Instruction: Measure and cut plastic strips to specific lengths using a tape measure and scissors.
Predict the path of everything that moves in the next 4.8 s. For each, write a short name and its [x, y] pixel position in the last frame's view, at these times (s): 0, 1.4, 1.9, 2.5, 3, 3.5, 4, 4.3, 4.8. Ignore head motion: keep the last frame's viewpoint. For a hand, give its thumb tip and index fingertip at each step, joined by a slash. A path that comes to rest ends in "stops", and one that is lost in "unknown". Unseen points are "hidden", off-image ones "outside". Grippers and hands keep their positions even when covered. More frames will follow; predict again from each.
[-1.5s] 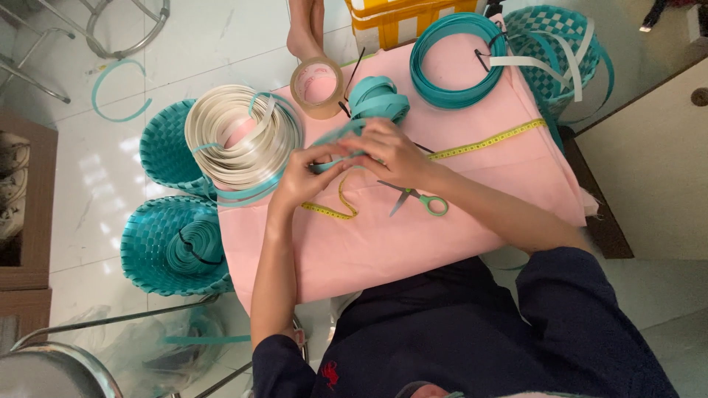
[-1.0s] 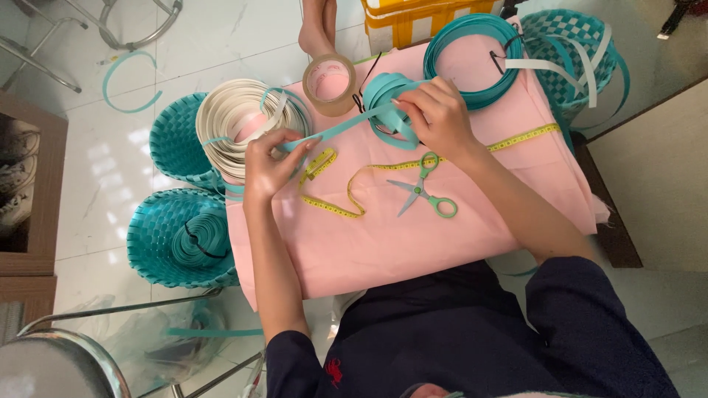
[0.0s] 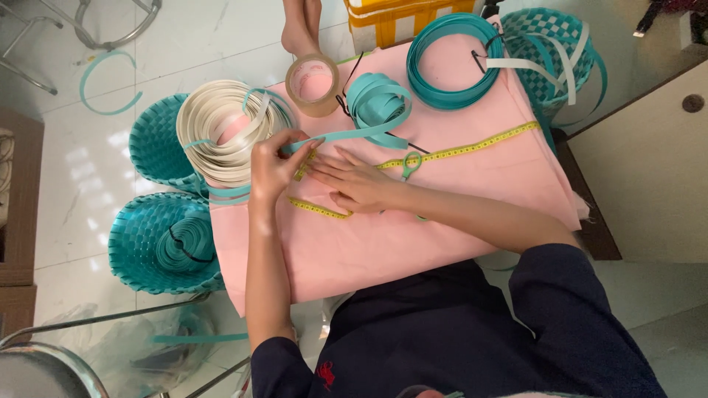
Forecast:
yellow tape measure: [398, 163] [401, 162] [402, 162] [413, 161] [368, 182] [368, 179] [369, 175] [369, 173] [372, 164]
left hand: [315, 142]/[308, 139] [320, 144]/[313, 136] [321, 145]/[315, 137] [323, 145]/[316, 137] [328, 149]/[321, 139] [352, 178]/[345, 134] [331, 146]/[341, 141] [333, 148]/[329, 139] [288, 132]/[287, 117]
right hand: [329, 196]/[308, 173] [345, 193]/[343, 183] [353, 184]/[337, 180] [342, 186]/[341, 177] [350, 150]/[350, 171] [360, 138]/[364, 166] [361, 142]/[354, 124] [359, 143]/[358, 142] [370, 132]/[376, 131]

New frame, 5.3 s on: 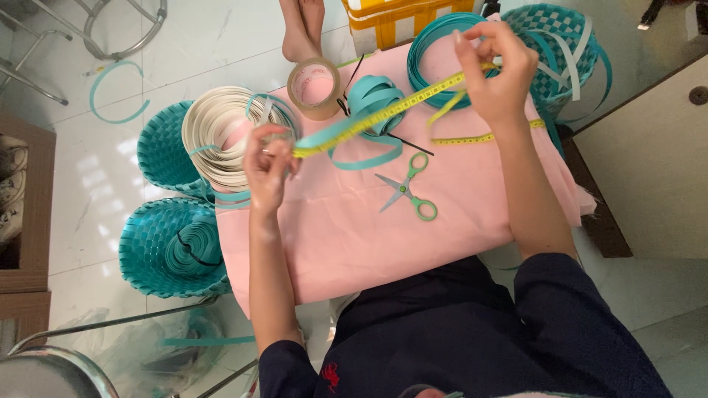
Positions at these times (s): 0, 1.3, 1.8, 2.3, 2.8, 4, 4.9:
yellow tape measure: [420, 96] [426, 132] [433, 133] [434, 136] [437, 135] [435, 135] [358, 144]
left hand: [291, 142]/[283, 134] [327, 139]/[320, 134] [319, 138]/[315, 132] [325, 138]/[317, 130] [330, 141]/[317, 128] [324, 139]/[319, 125] [262, 130]/[255, 125]
right hand: [458, 40]/[464, 43] [353, 161]/[366, 158] [358, 153]/[359, 161] [358, 153]/[360, 162] [362, 145]/[361, 154] [357, 157]/[361, 166] [368, 142]/[370, 153]

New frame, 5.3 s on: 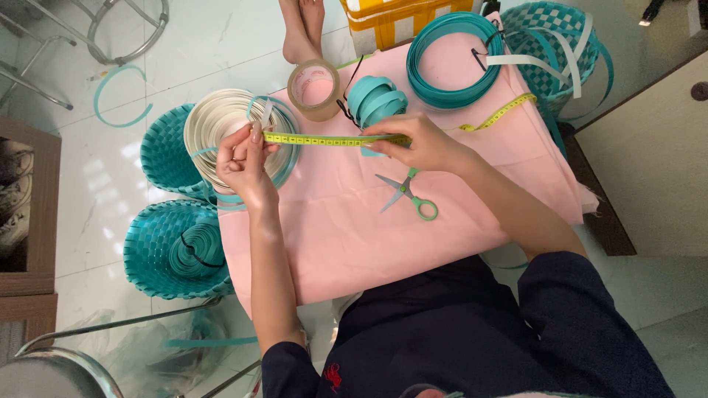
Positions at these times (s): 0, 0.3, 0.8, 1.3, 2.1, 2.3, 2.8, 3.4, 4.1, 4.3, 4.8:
yellow tape measure: [356, 142] [359, 138] [363, 134] [363, 132] [366, 142] [366, 135] [364, 130] stops
right hand: [369, 146]/[364, 138] [374, 143]/[366, 132] [377, 135]/[372, 128] [379, 131]/[381, 129] [384, 153]/[383, 150] [381, 138]/[379, 134] [380, 130]/[374, 124] [381, 129]/[378, 121] stops

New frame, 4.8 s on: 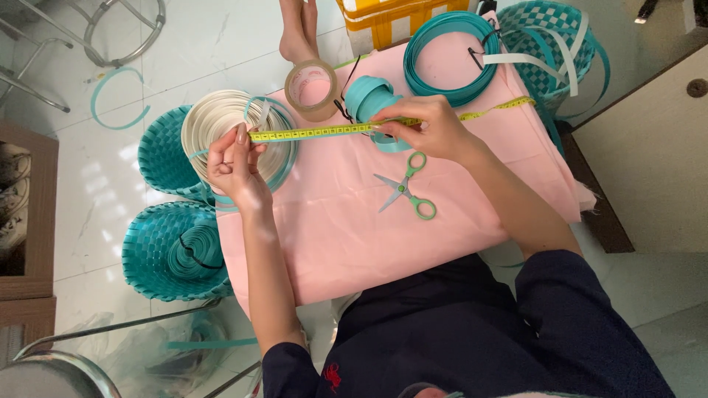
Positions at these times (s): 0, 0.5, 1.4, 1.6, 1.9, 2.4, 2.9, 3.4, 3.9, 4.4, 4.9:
yellow tape measure: [361, 128] [361, 128] [361, 128] [361, 129] [361, 130] [360, 138] [387, 146] [367, 159] [358, 152] [355, 155] [358, 159]
left hand: [240, 135]/[235, 131] [240, 136]/[235, 132] [240, 136]/[235, 132] [240, 135]/[235, 132] [242, 135]/[238, 131] [264, 130]/[263, 121] [356, 158]/[360, 146] [348, 163]/[352, 167] [324, 157]/[330, 169] [322, 149]/[334, 141] [343, 160]/[349, 163]
right hand: [376, 124]/[374, 122] [378, 124]/[375, 122] [376, 126]/[374, 124] [377, 125]/[374, 123] [378, 127]/[375, 124] [378, 134]/[378, 131] [368, 153]/[364, 152] [373, 161]/[368, 154] [377, 147]/[371, 142] [372, 148]/[367, 146] [367, 155]/[362, 152]

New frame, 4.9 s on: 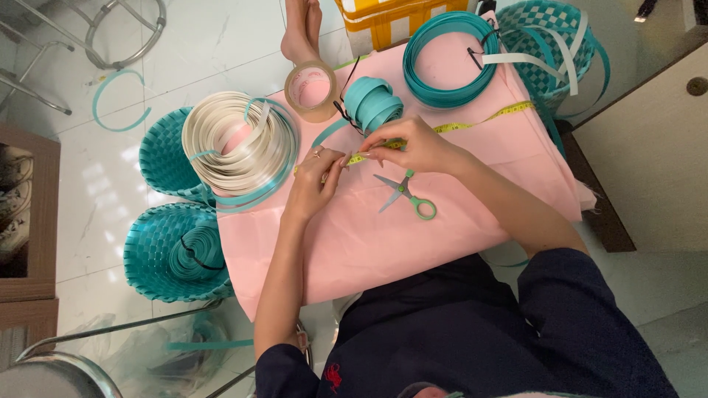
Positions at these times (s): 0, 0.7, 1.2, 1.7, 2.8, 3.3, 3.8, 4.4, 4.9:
left hand: [344, 159]/[350, 162] [322, 155]/[330, 159] [324, 154]/[330, 158] [328, 150]/[341, 143] [321, 166]/[322, 182] [323, 158]/[328, 172] [331, 151]/[341, 135] [350, 161]/[352, 169] [335, 159]/[338, 170]
right hand: [368, 154]/[362, 151] [384, 138]/[375, 136] [383, 143]/[377, 137] [370, 149]/[366, 145] [381, 151]/[384, 153] [381, 141]/[378, 139] [370, 149]/[369, 146] [365, 159]/[365, 154] [377, 156]/[371, 151]

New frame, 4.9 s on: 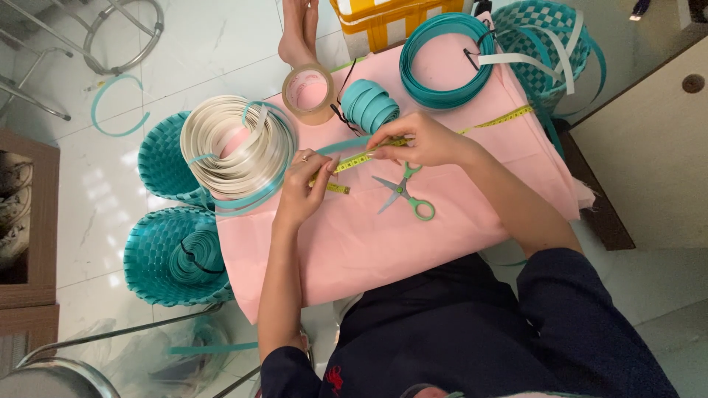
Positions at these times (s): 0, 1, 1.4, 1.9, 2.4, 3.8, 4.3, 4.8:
left hand: [332, 161]/[336, 172] [342, 167]/[344, 176] [332, 165]/[335, 174] [326, 160]/[330, 173] [322, 157]/[331, 164] [322, 160]/[330, 170] [318, 160]/[324, 171] [317, 154]/[327, 163]
right hand: [374, 157]/[367, 152] [366, 160]/[365, 164] [373, 149]/[367, 150] [372, 150]/[367, 150] [370, 147]/[366, 149] [374, 144]/[369, 143] [378, 140]/[372, 139] [374, 144]/[370, 144]

